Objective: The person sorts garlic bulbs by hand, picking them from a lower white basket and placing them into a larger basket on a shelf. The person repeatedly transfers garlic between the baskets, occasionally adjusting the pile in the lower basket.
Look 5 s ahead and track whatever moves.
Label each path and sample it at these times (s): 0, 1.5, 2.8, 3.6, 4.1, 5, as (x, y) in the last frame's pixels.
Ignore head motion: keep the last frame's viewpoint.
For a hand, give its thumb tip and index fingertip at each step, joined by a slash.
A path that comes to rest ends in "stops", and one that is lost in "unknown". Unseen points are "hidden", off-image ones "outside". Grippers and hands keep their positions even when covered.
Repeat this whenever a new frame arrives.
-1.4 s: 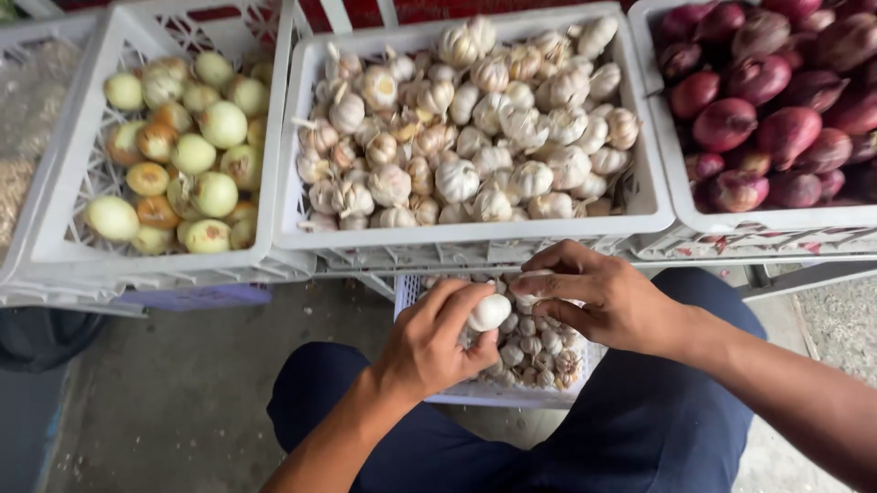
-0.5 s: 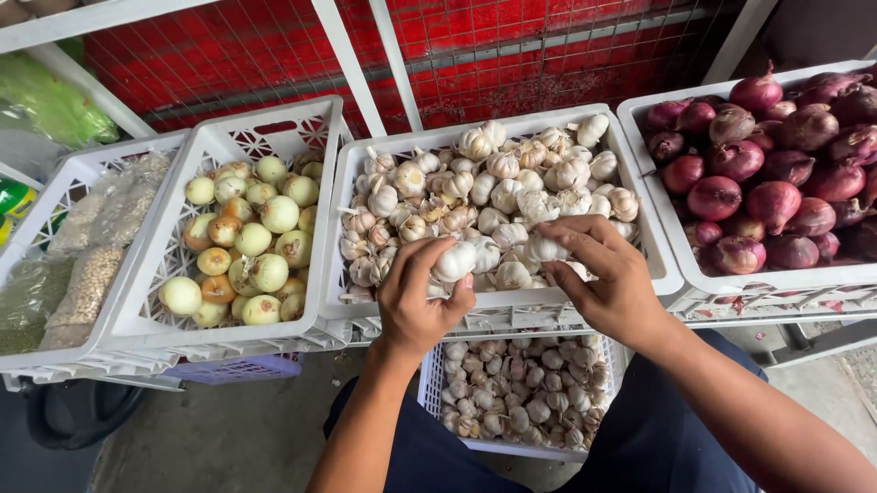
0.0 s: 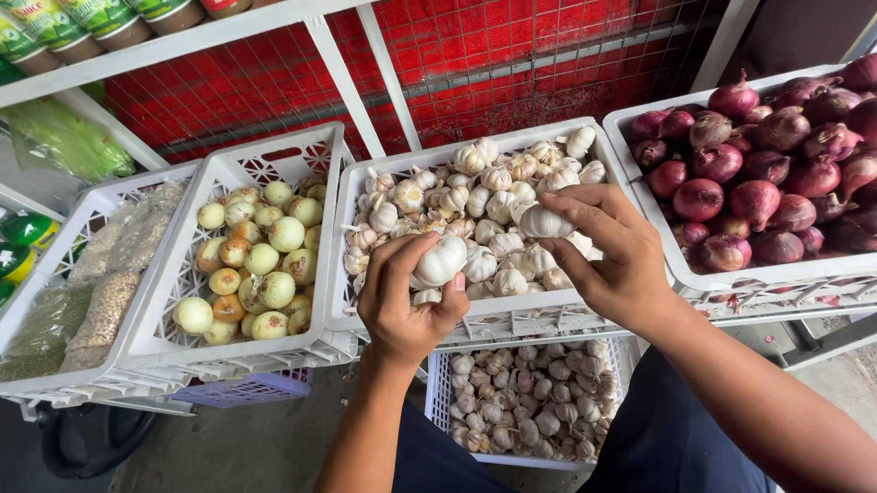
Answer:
smooth white garlic bulb: (440, 260) (436, 234) (494, 197) hidden hidden hidden
off-white garlic bulb: (545, 222) (520, 193) hidden hidden hidden hidden
left hand: (457, 269)/(428, 234) (454, 244)/(427, 211) (427, 257)/(415, 246) (476, 292)/(471, 285) (502, 356)/(502, 350) (513, 412)/(511, 356)
right hand: (547, 243)/(545, 198) (521, 203)/(510, 182) (483, 221)/(502, 195) (490, 244)/(502, 231) (531, 380)/(530, 372) (532, 411)/(518, 403)

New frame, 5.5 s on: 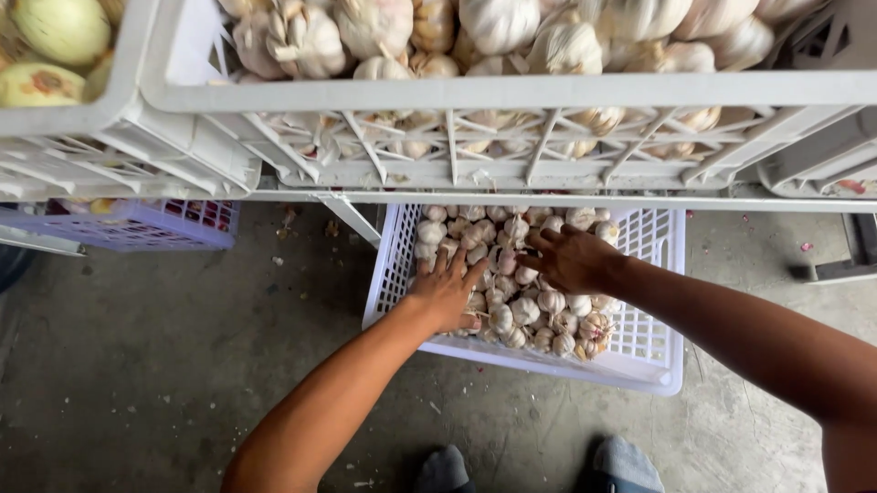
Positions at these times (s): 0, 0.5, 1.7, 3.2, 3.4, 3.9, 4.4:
white garlic bulb with loose skin: hidden hidden hidden hidden (483, 327) (470, 320) (512, 327)
greyish garlic bulb: hidden hidden hidden hidden (522, 294) (545, 314) (626, 346)
left hand: (478, 328)/(482, 259) (465, 341)/(468, 305) (447, 319)/(466, 294) (509, 373)/(495, 334) (492, 354)/(487, 315) (476, 343)/(470, 314) (520, 368)/(511, 299)
right hand: (541, 282)/(515, 256) (550, 316)/(527, 280) (565, 317)/(544, 301) (533, 315)/(511, 299) (530, 316)/(513, 298) (558, 335)/(525, 301) (645, 396)/(586, 315)

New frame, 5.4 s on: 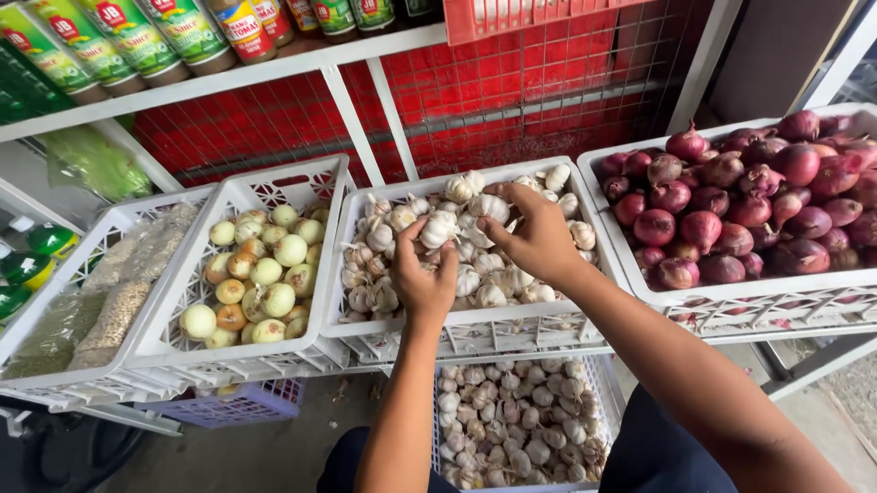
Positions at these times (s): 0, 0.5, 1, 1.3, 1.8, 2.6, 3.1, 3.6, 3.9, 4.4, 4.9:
white garlic bulb with loose skin: (438, 229) (425, 235) (408, 233) (420, 232) (434, 223) (491, 196) (511, 202) (500, 227) stops
greyish garlic bulb: (489, 208) (479, 209) (459, 219) hidden hidden hidden hidden (451, 246) stops
left hand: (447, 243)/(425, 222) (436, 246)/(412, 227) (418, 242)/(392, 228) (431, 242)/(410, 225) (439, 241)/(419, 219) (436, 245)/(423, 232) (432, 243)/(422, 233) (442, 257)/(431, 243) (462, 285)/(448, 272) (498, 408)/(485, 396) (488, 430)/(487, 388)
right hand: (482, 226)/(490, 197) (471, 219)/(481, 191) (456, 237)/(451, 224) (446, 229)/(444, 218) (423, 240)/(436, 207) (478, 209)/(489, 169) (500, 208)/(518, 187) (499, 222)/(512, 192) (528, 263)/(538, 233) (517, 403)/(517, 391) (546, 420)/(523, 393)

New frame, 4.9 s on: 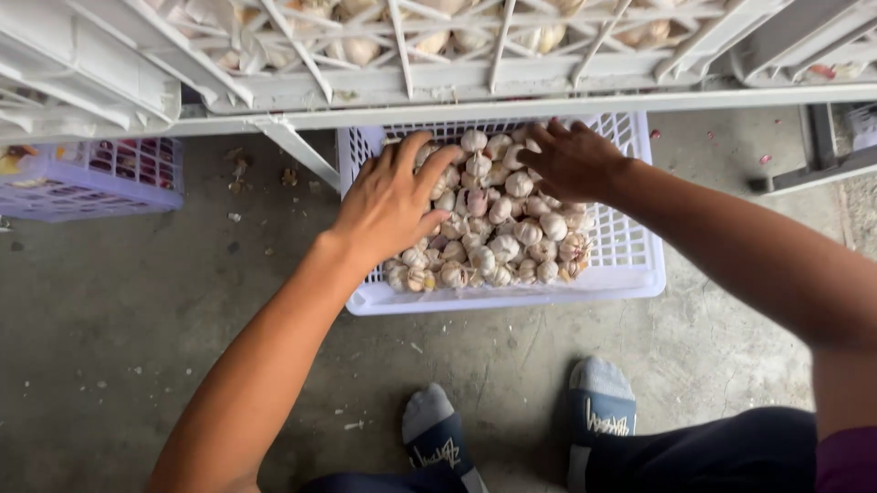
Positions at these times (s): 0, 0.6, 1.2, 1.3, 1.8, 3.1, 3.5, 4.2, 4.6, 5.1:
beige garlic bulb: hidden hidden hidden hidden hidden (500, 182) (524, 171) hidden hidden hidden
left hand: (450, 220)/(451, 153) (426, 234)/(428, 171) (444, 258)/(445, 205) (450, 265)/(450, 216) (461, 262)/(458, 224) (463, 227)/(461, 181) (471, 228)/(462, 167) unknown
right hand: (533, 203)/(502, 165) (560, 217)/(529, 173) (522, 227)/(514, 195) (525, 230)/(514, 195) (514, 224)/(521, 208) (494, 205)/(474, 176) (526, 199)/(496, 162) unknown

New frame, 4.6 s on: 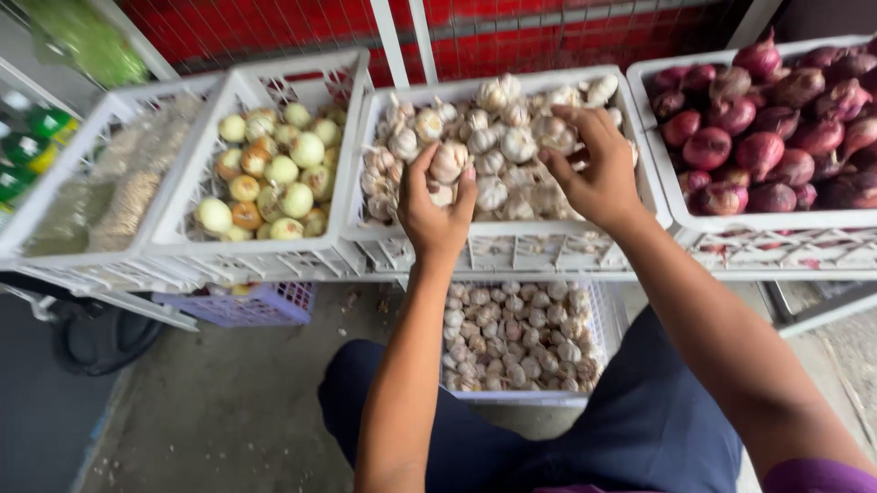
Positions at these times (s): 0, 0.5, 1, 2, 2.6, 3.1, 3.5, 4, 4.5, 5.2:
pinkish garlic bulb: (447, 162) (430, 135) (409, 140) (445, 142) (464, 108) (462, 132) hidden hidden hidden hidden
beige garlic bulb: (554, 134) (536, 138) (473, 125) hidden hidden hidden hidden hidden hidden hidden
left hand: (470, 174)/(438, 147) (449, 148)/(418, 126) (429, 147)/(395, 129) (465, 156)/(436, 127) (433, 154)/(415, 139) (431, 154)/(421, 140) (490, 170)/(454, 136) (518, 298)/(517, 279) (520, 326)/(516, 322) (525, 408)/(518, 354)
right hand: (538, 161)/(546, 116) (525, 152)/(532, 112) (477, 144)/(474, 114) (440, 146)/(441, 137) (461, 113)/(465, 86) (453, 127)/(449, 115) unknown

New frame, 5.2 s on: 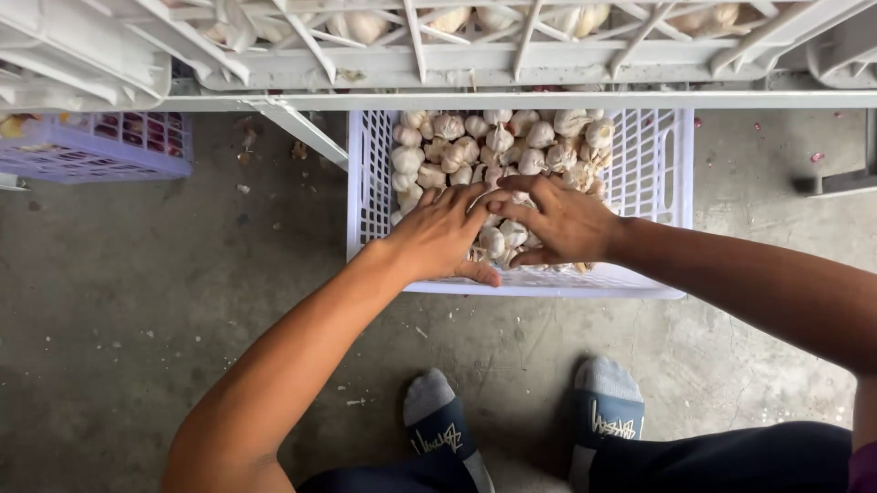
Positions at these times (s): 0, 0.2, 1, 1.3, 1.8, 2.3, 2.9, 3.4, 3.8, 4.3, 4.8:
bright white garlic bulb: hidden hidden hidden hidden (490, 270) (489, 244) (481, 120) hidden hidden hidden hidden
white garlic bulb with short stem: hidden hidden hidden hidden (526, 247) (510, 204) (508, 193) hidden hidden hidden hidden
left hand: (498, 288)/(491, 191) (492, 280)/(487, 195) (490, 303)/(506, 282) (492, 283)/(505, 269) (480, 281)/(482, 263) (488, 258)/(482, 227) (509, 281)/(525, 270) unknown
right hand: (511, 265)/(490, 207) (507, 271)/(474, 210) (533, 279)/(505, 252) (534, 285)/(506, 260) (545, 268)/(518, 237) (517, 232)/(478, 196) (564, 225)/(485, 181) unknown

